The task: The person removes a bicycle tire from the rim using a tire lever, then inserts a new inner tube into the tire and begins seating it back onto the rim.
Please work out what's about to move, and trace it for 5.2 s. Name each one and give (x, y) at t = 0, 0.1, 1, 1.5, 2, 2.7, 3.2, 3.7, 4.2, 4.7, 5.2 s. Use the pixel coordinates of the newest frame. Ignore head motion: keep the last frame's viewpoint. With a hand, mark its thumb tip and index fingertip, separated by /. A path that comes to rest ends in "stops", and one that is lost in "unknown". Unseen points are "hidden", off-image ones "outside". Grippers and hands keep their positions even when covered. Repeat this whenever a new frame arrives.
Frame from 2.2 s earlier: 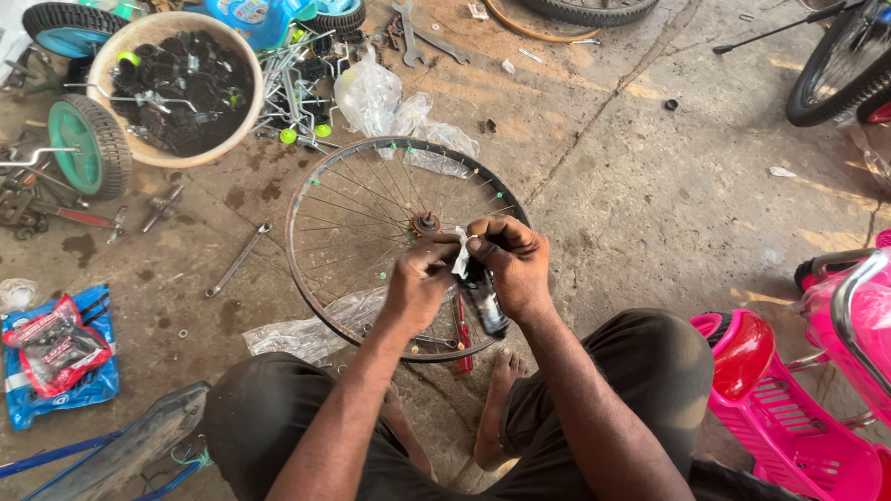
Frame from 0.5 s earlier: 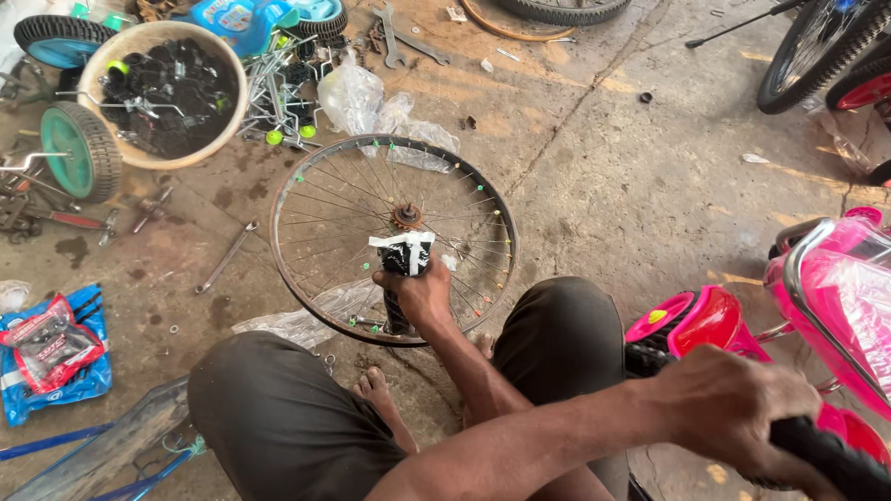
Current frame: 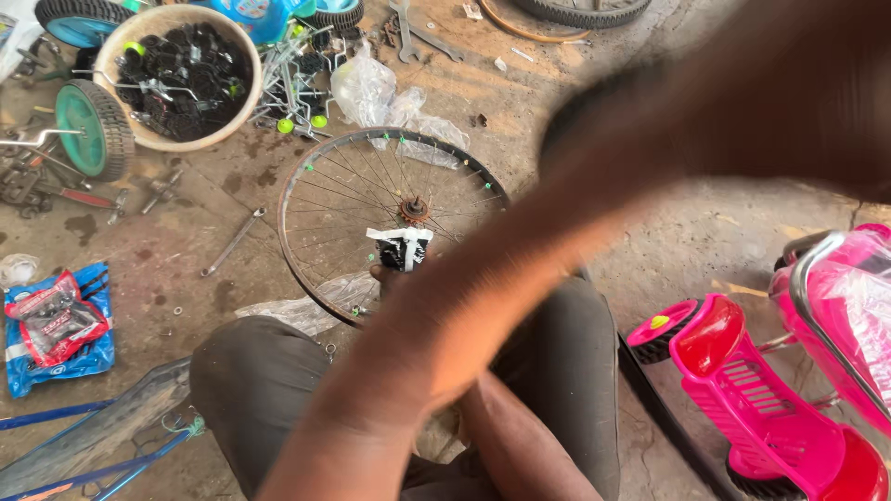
black knobby tire with orange label: (613, 320) (563, 298) (389, 222) stops
black and white plastic tube wrapper: (400, 253) (410, 258) (465, 281) (430, 284) (417, 273) (422, 239) (433, 244) (452, 253) (462, 251) (458, 254) (450, 260)
right hand: (376, 269)/(397, 255) (382, 266)/(402, 253) (480, 241)/(470, 244) (442, 235)/(426, 245) (399, 249)/(434, 214) (422, 251)/(434, 235) (431, 244)/(439, 241) (456, 239)/(460, 234) (463, 228)/(459, 230) (459, 234)/(455, 235) (449, 244)/(447, 247)

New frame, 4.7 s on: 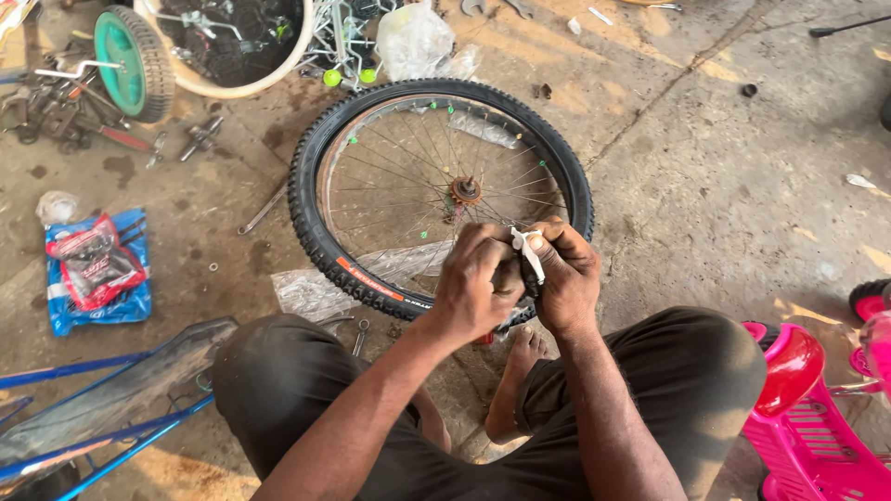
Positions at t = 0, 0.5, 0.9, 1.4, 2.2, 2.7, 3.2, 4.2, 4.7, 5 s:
black and white plastic tube wrapper: (528, 262) (520, 269) (523, 293) (548, 251) (524, 271) (523, 269) (494, 259) (480, 235) (457, 234) (461, 245)
left hand: (512, 263)/(508, 257) (531, 277)/(510, 258) (530, 270)/(508, 270) (538, 315)/(519, 329) (520, 279)/(507, 261) (510, 258)/(500, 245) (481, 243)/(479, 235) (490, 238)/(464, 232) (439, 227)/(433, 221) (454, 232)/(460, 206)
right hand: (530, 238)/(525, 239) (520, 250)/(516, 253) (523, 247)/(517, 251) (588, 208)/(585, 207) (544, 222)/(536, 229) (546, 219)/(539, 228) (526, 234)/(509, 238) (470, 264)/(477, 252) (456, 273)/(459, 267) (460, 274)/(464, 268)

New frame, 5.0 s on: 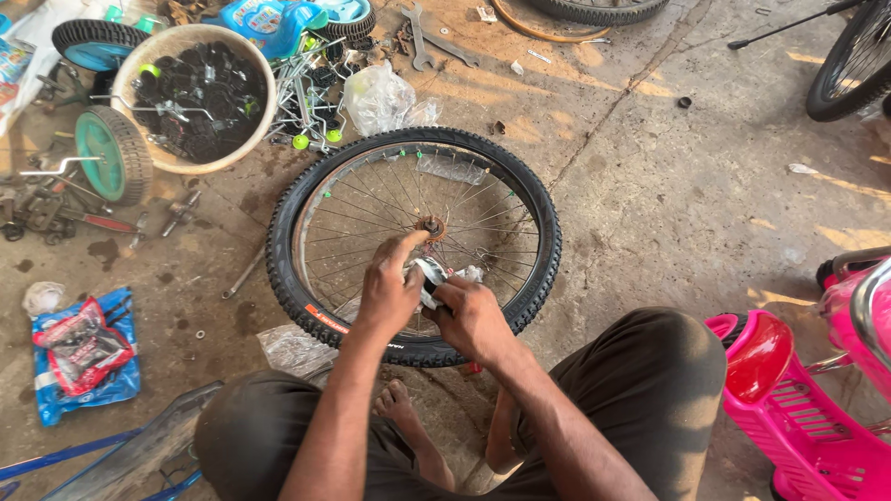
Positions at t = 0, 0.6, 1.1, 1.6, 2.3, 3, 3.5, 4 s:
black and white plastic tube wrapper: (429, 278) (428, 288) (357, 283) (401, 280) (414, 275) (400, 249) (372, 277) (347, 254)
folded black inner tube: hidden hidden hidden (426, 307) (421, 277) (416, 245) (455, 280) (534, 238)
left hand: (421, 268)/(422, 243) (425, 269)/(420, 271) (315, 234)/(324, 247) (364, 245)/(377, 239) (364, 246)/(383, 234) (352, 240)/(372, 227) (307, 253)/(305, 242) (181, 276)/(187, 283)
right hand: (431, 306)/(434, 299) (431, 309)/(432, 295) (420, 331)/(432, 321) (415, 323)/(430, 276) (387, 344)/(397, 304) (437, 303)/(435, 260) (451, 277)/(446, 256) (574, 246)/(558, 223)

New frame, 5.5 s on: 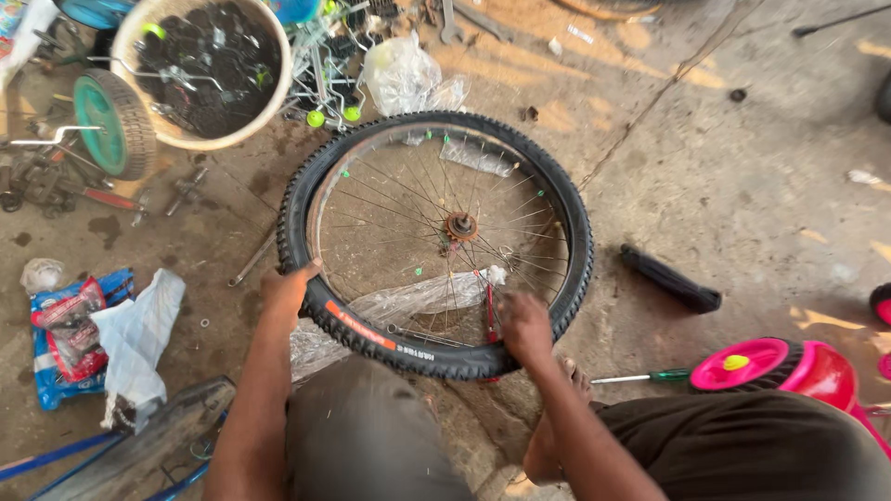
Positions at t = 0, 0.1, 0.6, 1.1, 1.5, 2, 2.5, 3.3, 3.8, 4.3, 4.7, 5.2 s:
spoked bicycle wheel rim: (445, 237) (448, 236) (453, 210) (450, 201) (449, 202) (453, 218) (452, 221) (456, 229) (463, 235) stops
black knobby tire with orange label: (436, 245) (435, 242) (439, 206) (432, 198) (436, 203) (444, 206) (445, 210) (451, 221) (456, 229) (457, 228) (460, 224) (452, 231)
long clear plastic sleeve: (390, 309) (390, 309) (390, 309) (390, 309) (330, 352) (254, 380) stops
red-handled tool: (491, 323) (491, 323) (491, 323) (490, 334) (393, 364) (384, 426) stops
left hand: (320, 259)/(297, 263) (325, 263)/(316, 264) (340, 227)/(292, 210) (329, 232)/(299, 225) (332, 232)/(300, 223) (335, 247)/(284, 233) (324, 254)/(301, 250) (332, 260)/(305, 258) (349, 290)/(330, 281) (364, 311)/(331, 313) (361, 309)/(347, 303) (363, 324)/(334, 322)
right hand: (495, 295)/(504, 281) (486, 313)/(494, 297) (513, 291)/(515, 282) (489, 355)/(496, 348) (424, 390)/(406, 375) (556, 197)/(569, 190) (567, 178)/(608, 157) (574, 186)/(615, 158) (578, 197)/(617, 177) (577, 243)/(611, 225) (544, 258)/(556, 247) (546, 257)/(549, 254)

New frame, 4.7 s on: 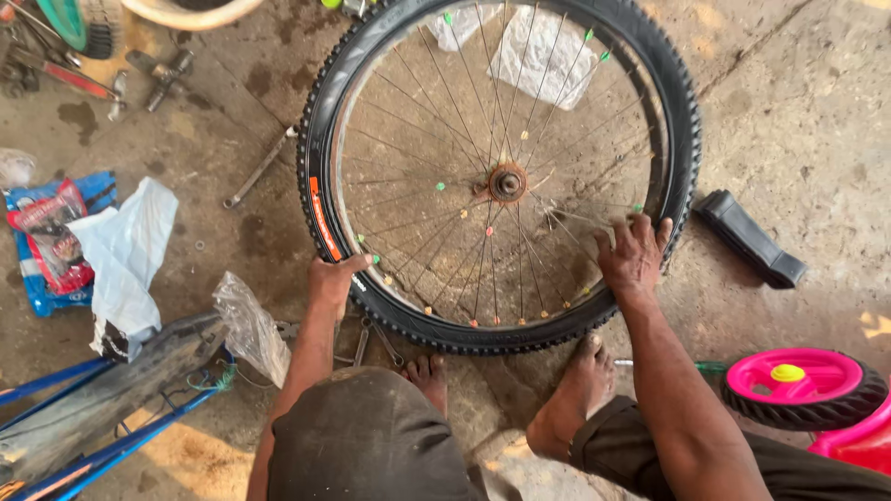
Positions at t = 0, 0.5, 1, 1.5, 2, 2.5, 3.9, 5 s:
spoked bicycle wheel rim: (501, 174) (498, 180) (518, 149) stops
black knobby tire with orange label: (498, 164) (488, 171) (488, 148) (493, 146) (503, 138) (514, 149) (521, 141) (518, 137)
green-handled screwdriver: (682, 366) (682, 366) (682, 366) (702, 363) (571, 314) (434, 195) (392, 151) (397, 133)
left hand: (372, 255)/(357, 243) (374, 273)/(342, 264) (389, 193)/(341, 172) (391, 196)/(334, 178) (390, 202)/(354, 189) (382, 210)/(346, 197) (380, 213)/(358, 199) (383, 215)/(356, 200)
right hand: (594, 222)/(612, 210) (597, 222)/(601, 218) (632, 245)/(633, 243) (650, 335)/(646, 328) (556, 285)/(552, 278) (456, 235)/(445, 227) (405, 191)/(388, 192) (433, 176)/(414, 182)

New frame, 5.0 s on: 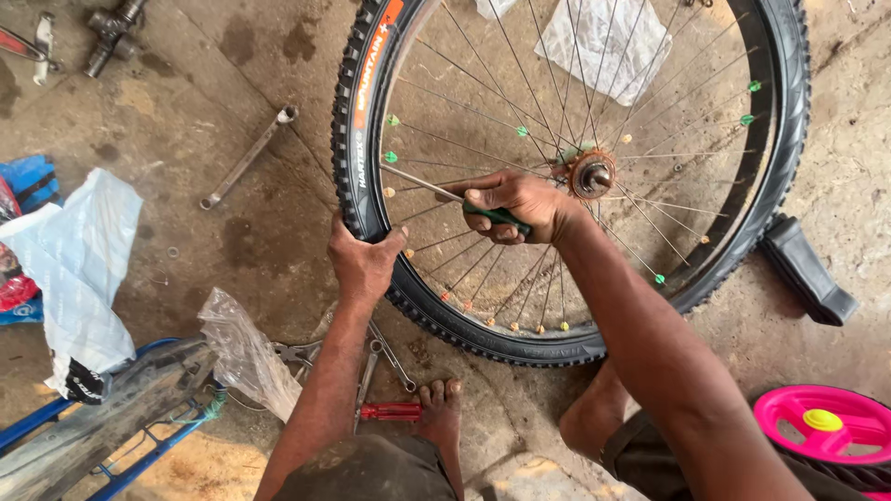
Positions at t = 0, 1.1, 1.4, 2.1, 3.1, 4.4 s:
black knobby tire with orange label: (571, 146) (562, 150) (572, 152) (564, 151) (570, 149) (577, 165)
green-handled screwdriver: (459, 200) (496, 274) (494, 268) (413, 355) (478, 313) (507, 270)
left hand: (400, 229)/(366, 207) (403, 237)/(342, 207) (415, 253)/(359, 229) (412, 266)/(364, 221) (413, 229)/(355, 208) (417, 250)/(380, 223)
right hand: (470, 198)/(441, 196) (510, 273)/(494, 270) (512, 269)/(499, 272) (402, 364)/(412, 362) (493, 332)/(485, 312) (507, 286)/(487, 291)

